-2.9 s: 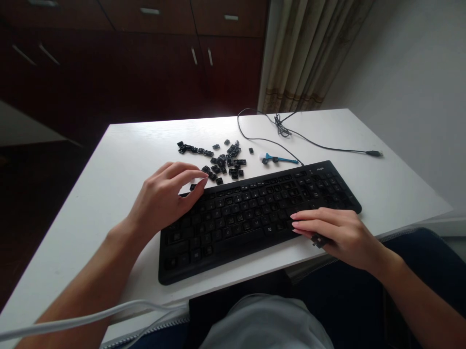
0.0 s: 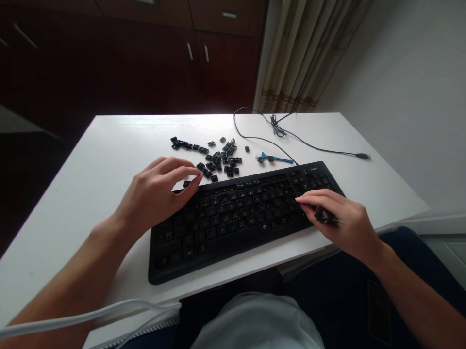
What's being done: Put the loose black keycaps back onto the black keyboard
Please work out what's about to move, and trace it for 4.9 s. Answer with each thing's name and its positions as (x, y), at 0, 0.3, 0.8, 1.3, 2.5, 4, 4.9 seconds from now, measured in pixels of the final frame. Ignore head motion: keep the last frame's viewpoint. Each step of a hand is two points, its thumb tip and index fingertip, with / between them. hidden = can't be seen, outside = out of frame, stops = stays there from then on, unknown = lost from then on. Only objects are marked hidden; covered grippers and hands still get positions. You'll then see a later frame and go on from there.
dark screwdriver-like tool: (323, 215) (315, 233) (302, 239) (302, 244) (306, 252) (231, 159) (238, 176)
left hand: (198, 183)/(203, 178) (197, 183)/(202, 179) (197, 183)/(202, 178) (199, 183)/(201, 180) (199, 182)/(201, 179) (176, 175)/(178, 170) (201, 185)/(197, 158)
right hand: (309, 212)/(297, 202) (314, 224)/(294, 215) (299, 229)/(279, 228) (299, 231)/(279, 230) (291, 238)/(276, 225) (219, 164)/(221, 157) (221, 145)/(219, 158)

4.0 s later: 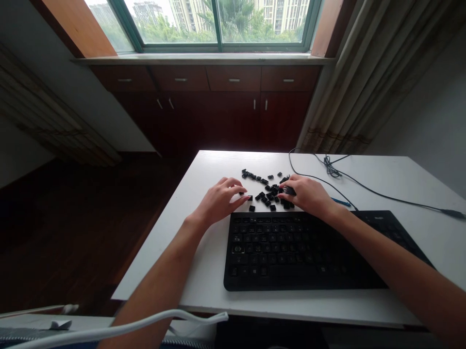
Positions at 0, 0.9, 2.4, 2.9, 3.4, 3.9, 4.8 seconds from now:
dark screwdriver-like tool: (289, 191) (308, 211) (303, 211) (303, 211) (306, 208) (304, 207) (329, 193)
long black keycap: hidden (286, 192) (276, 209) (270, 205) (273, 203) (276, 202) (295, 193)
left hand: (249, 198)/(248, 194) (275, 211)/(276, 190) (280, 221)/(280, 198) (276, 213)/(276, 201) (268, 211)/(275, 198) (271, 210)/(272, 198) (269, 208)/(277, 192)
right hand: (279, 194)/(280, 188) (296, 184)/(291, 193) (283, 207)/(274, 203) (284, 206)/(275, 200) (287, 205)/(280, 198) (287, 207)/(277, 196) (309, 201)/(297, 193)

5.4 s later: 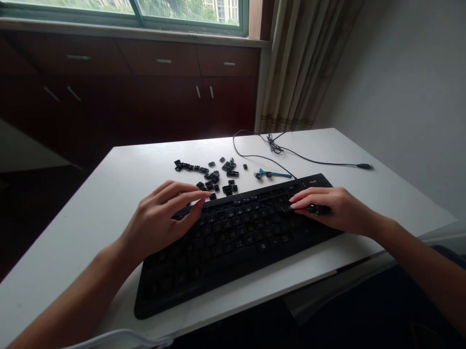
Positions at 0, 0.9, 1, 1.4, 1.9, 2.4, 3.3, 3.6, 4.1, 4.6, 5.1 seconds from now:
dark screwdriver-like tool: (319, 208) (320, 208) (317, 213) (320, 219) (342, 179) (340, 183) (290, 215) (261, 196) (241, 166) stops
long black keycap: (293, 206) (289, 210) (287, 214) (288, 215) hidden hidden hidden hidden hidden hidden hidden
left hand: (199, 206)/(210, 197) (199, 207)/(210, 198) (199, 207)/(210, 198) (199, 208)/(211, 198) (199, 207)/(210, 198) (199, 208)/(209, 198) (178, 197)/(181, 188) (180, 200)/(184, 195) (178, 194)/(183, 193) stops
right hand: (304, 216)/(294, 211) (304, 217)/(295, 212) (304, 220)/(294, 217) (311, 222)/(295, 219) (303, 173)/(327, 209) (302, 185)/(319, 206) (277, 216)/(267, 210) (246, 197)/(243, 195) (236, 171)/(228, 165) (234, 173)/(228, 164) (235, 175)/(234, 168)

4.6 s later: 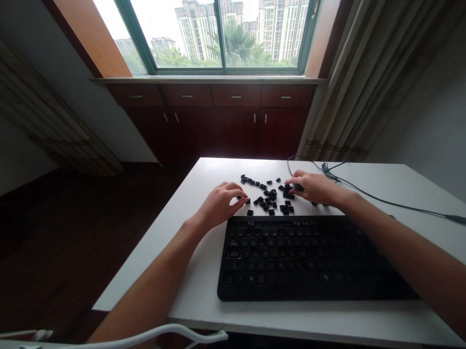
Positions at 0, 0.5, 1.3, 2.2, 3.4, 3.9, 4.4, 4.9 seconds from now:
dark screwdriver-like tool: (298, 187) (300, 188) (296, 188) (287, 202) (291, 208) (299, 208) stops
wide black keycap: hidden hidden hidden (267, 204) (270, 201) (265, 198) (272, 201) (277, 200)
left hand: (248, 201)/(248, 200) (248, 200)/(248, 201) (246, 200)/(249, 203) (273, 212)/(277, 199) (266, 195)/(271, 191) (262, 189)/(264, 185) (268, 198)/(272, 195) (272, 204)/(274, 193)
right hand: (291, 192)/(284, 184) (292, 195)/(290, 188) (287, 194)/(286, 193) (271, 208)/(269, 206) (279, 210)/(275, 197) (283, 205)/(277, 195) (283, 208)/(274, 201) (285, 209)/(276, 197)

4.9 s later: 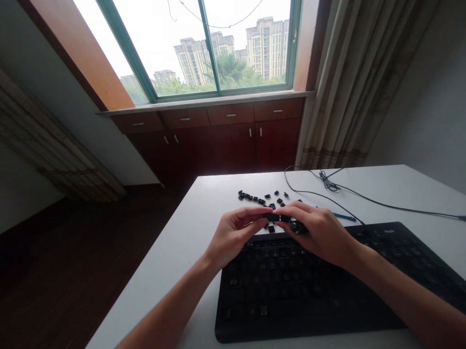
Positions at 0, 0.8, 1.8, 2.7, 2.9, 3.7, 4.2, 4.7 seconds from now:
dark screwdriver-like tool: (297, 227) (341, 197) (344, 204) (315, 206) (313, 207) (315, 207) (353, 238) (396, 212)
wide black keycap: (274, 217) hidden (265, 241) (267, 229) (268, 230) (270, 233) (283, 233) (349, 217)
left hand: (268, 222)/(271, 210) (267, 227)/(268, 222) (259, 252)/(268, 236) (267, 239)/(276, 224) (268, 240)/(276, 224) (272, 244)/(280, 228) (287, 241)/(291, 231) (361, 231)/(351, 220)
right hand: (284, 226)/(273, 214) (325, 204)/(323, 198) (327, 211)/(323, 203) (304, 214)/(303, 211) (301, 217)/(305, 213) (305, 223)/(310, 214) (330, 240)/(318, 224) (363, 224)/(352, 208)

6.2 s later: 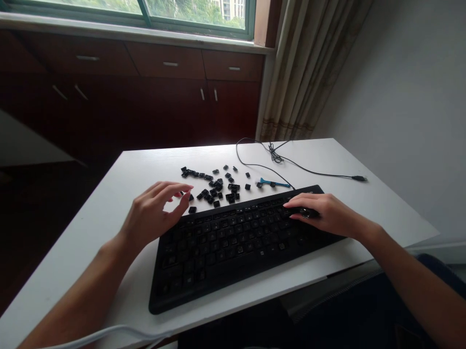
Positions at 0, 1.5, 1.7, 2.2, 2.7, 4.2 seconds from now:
dark screwdriver-like tool: (309, 212) (302, 208) (300, 211) (301, 211) (299, 205) (306, 204)
left hand: (187, 199)/(193, 189) (191, 204)/(200, 197) stops
right hand: (297, 218)/(285, 207) (289, 213)/(280, 204) (290, 215)/(278, 207) (291, 215)/(278, 206) (290, 211)/(279, 205) (295, 212)/(286, 206)

